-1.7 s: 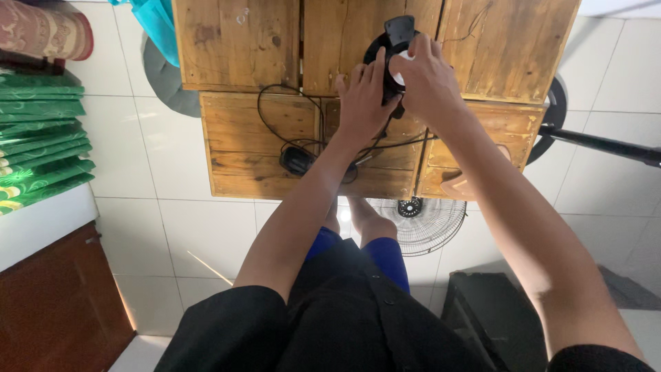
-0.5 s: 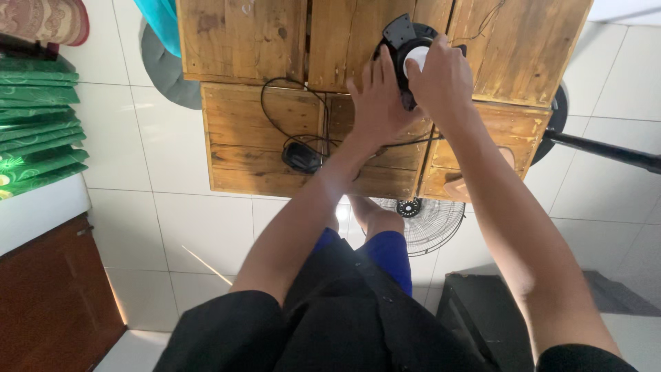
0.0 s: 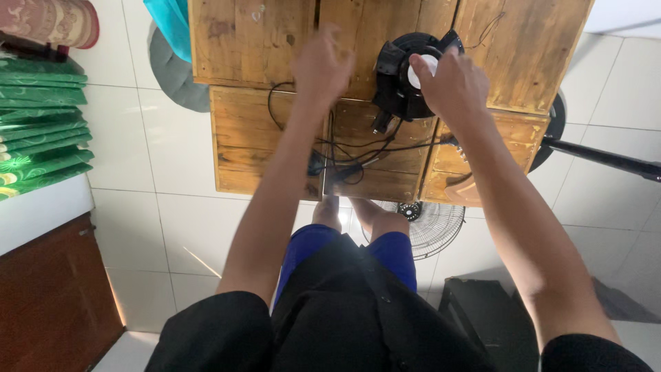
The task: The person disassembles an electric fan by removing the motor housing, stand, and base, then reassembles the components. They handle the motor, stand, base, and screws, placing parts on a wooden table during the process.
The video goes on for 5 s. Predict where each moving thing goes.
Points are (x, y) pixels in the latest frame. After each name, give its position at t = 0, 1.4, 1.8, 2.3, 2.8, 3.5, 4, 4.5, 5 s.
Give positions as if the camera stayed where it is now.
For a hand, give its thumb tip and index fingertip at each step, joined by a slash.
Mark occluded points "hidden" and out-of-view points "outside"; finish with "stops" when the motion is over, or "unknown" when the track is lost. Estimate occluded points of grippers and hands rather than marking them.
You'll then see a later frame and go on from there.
left hand: (351, 56)/(335, 36) (412, 111)/(398, 54) (407, 115)/(405, 53) (398, 112)/(400, 48) (398, 113)/(402, 48) (403, 111)/(412, 47) (400, 113)/(413, 49) (398, 112)/(411, 52) (412, 106)/(421, 55)
right hand: (416, 72)/(439, 73) (415, 102)/(423, 94) (413, 68)/(433, 106) (404, 78)/(420, 99) (403, 85)/(429, 89) (411, 90)/(440, 89) (428, 98)/(436, 99) (412, 94)/(435, 76) (468, 148)/(475, 144)

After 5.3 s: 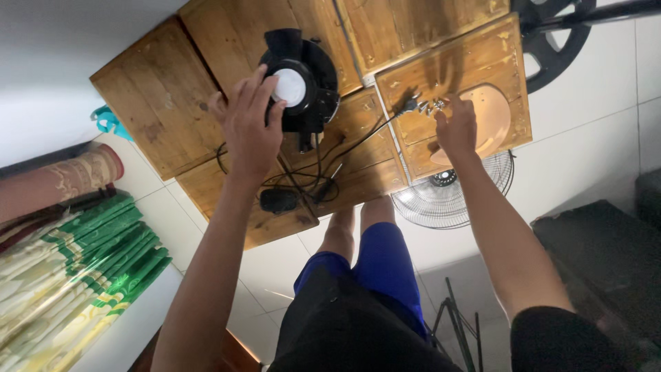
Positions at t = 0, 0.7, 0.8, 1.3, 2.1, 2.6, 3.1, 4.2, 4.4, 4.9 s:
black fan motor with white cap: (294, 87) (291, 74) (290, 76) (291, 82) (280, 87) (282, 79) (271, 80) (261, 112) stops
tan curved fan blade: (487, 122) (475, 116) (473, 119) (472, 130) (362, 131) (349, 146) (349, 128) (348, 128) (346, 132) (339, 144)
left hand: (283, 100)/(274, 78) (281, 93)/(271, 70) (283, 94)/(272, 72) (287, 93)/(273, 74) (289, 107)/(271, 85) (285, 98)/(264, 74) (275, 106)/(250, 86) (313, 118)/(320, 111) (309, 121)/(319, 115) (304, 123)/(312, 122)
right hand: (440, 113)/(447, 100) (468, 105)/(516, 109) (473, 109)/(515, 111) (491, 129)/(514, 130) (317, 72)/(339, 88) (321, 81)/(334, 94) (353, 84)/(363, 94) (327, 105)/(328, 94) (323, 114)/(324, 105) (329, 125)/(325, 117)

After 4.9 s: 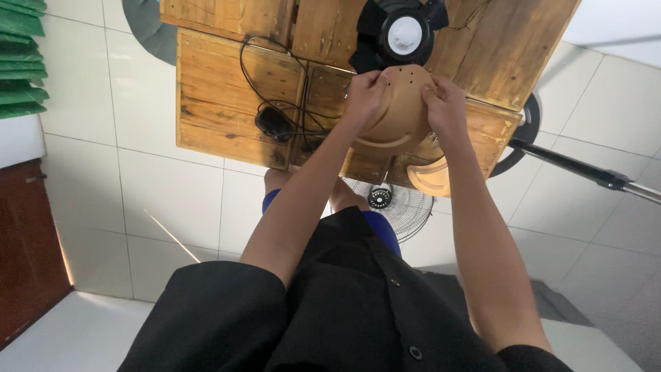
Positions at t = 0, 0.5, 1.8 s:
tan curved fan blade: (401, 110) (402, 108) (346, 117)
left hand: (387, 74)/(388, 79) (391, 71)/(390, 79) (336, 89)/(340, 90)
right hand: (424, 86)/(420, 80) (426, 81)/(418, 84) (372, 159)/(375, 139)

